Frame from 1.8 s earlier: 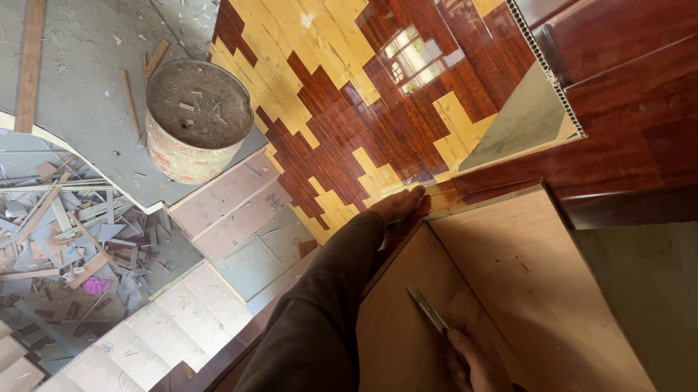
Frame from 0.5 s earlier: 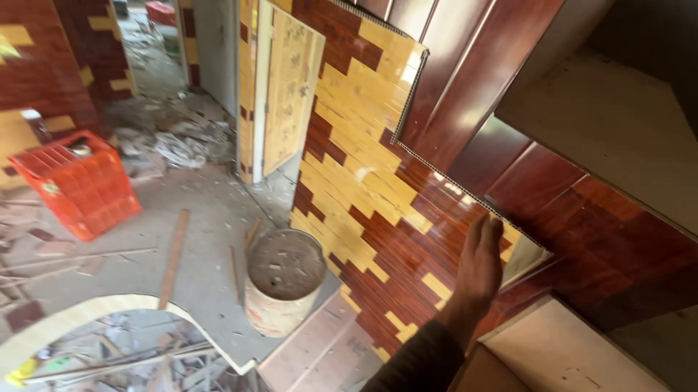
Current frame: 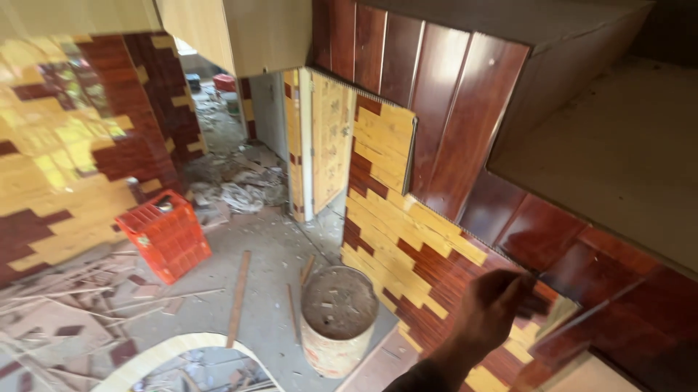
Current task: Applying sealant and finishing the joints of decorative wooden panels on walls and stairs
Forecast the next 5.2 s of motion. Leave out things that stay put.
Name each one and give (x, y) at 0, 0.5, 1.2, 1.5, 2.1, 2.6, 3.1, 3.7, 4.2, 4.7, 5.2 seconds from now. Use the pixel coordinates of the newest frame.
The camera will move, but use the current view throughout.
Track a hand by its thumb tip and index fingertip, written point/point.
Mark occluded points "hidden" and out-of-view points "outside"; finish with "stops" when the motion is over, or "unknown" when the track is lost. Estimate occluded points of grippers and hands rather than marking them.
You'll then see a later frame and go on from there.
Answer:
metal utility knife: hidden hidden (419, 157) (420, 154) (425, 153) (422, 154) (419, 153) (427, 148) (430, 147) (430, 147) (420, 147)
left hand: (529, 278)/(537, 292) (385, 155)/(395, 165) (407, 119)/(420, 135) (409, 121)/(422, 136) (401, 125)/(419, 136) (404, 124)/(420, 136) (408, 122)/(426, 132) (450, 138)/(433, 133) (453, 151)/(428, 134) (452, 150)/(429, 134) (442, 153)/(424, 137)

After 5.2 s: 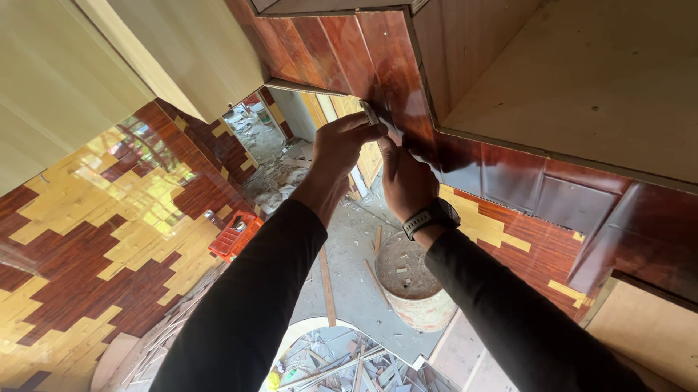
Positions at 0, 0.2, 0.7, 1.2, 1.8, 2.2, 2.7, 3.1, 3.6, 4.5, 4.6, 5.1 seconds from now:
metal utility knife: (375, 124) (376, 129) (382, 143) (386, 154) (418, 211) (391, 136) (376, 124) (391, 146) (391, 158) (429, 218) (414, 175) (373, 123)
left hand: (391, 126)/(375, 113) (390, 126)/(373, 112) (363, 131)/(369, 125) (368, 123)/(377, 110) (370, 115)/(374, 111) (345, 111)/(372, 109) (342, 114)/(375, 109) (344, 116)/(373, 107) (347, 116)/(378, 107) (347, 110)/(371, 104) (342, 114)/(371, 106) (340, 112)/(372, 106)
right hand: (382, 142)/(382, 151) (379, 150)/(389, 165) (387, 164)/(402, 179) (393, 176)/(401, 182) (427, 233)/(428, 223) (398, 163)/(402, 164) (377, 138)/(390, 161) (390, 164)/(408, 183) (390, 177)/(405, 182) (424, 220)/(439, 237) (411, 189)/(416, 185) (377, 138)/(391, 159)

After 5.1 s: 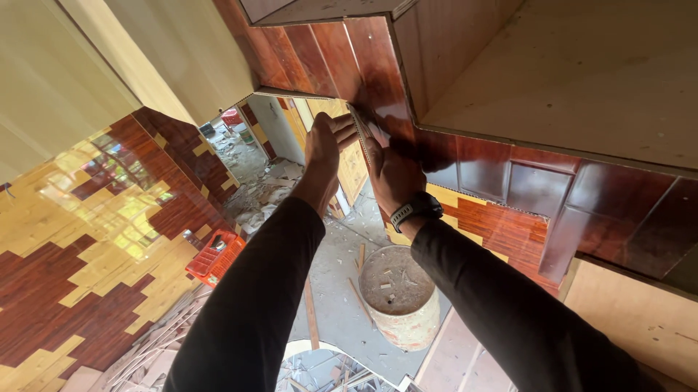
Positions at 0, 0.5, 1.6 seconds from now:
metal utility knife: (361, 130) (367, 148) (411, 234)
right hand: (365, 143)/(377, 164) (371, 160)/(387, 181) (404, 236)/(418, 250)

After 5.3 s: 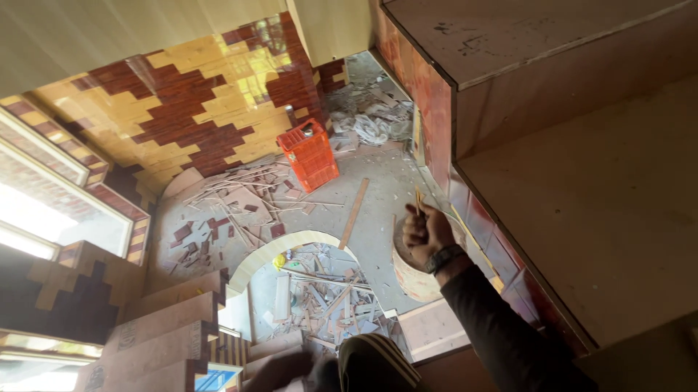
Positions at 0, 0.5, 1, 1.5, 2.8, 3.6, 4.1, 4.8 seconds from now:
metal utility knife: (418, 207) (434, 184) (433, 186) (431, 181) (432, 181) (431, 177) (430, 172) (431, 178)
right hand: (423, 204)/(410, 207) (435, 185)/(431, 192) (436, 179)/(437, 195) (436, 173)/(435, 188) (437, 167)/(433, 181) (432, 163)/(425, 175) (438, 165)/(432, 176) (430, 162)/(422, 172)

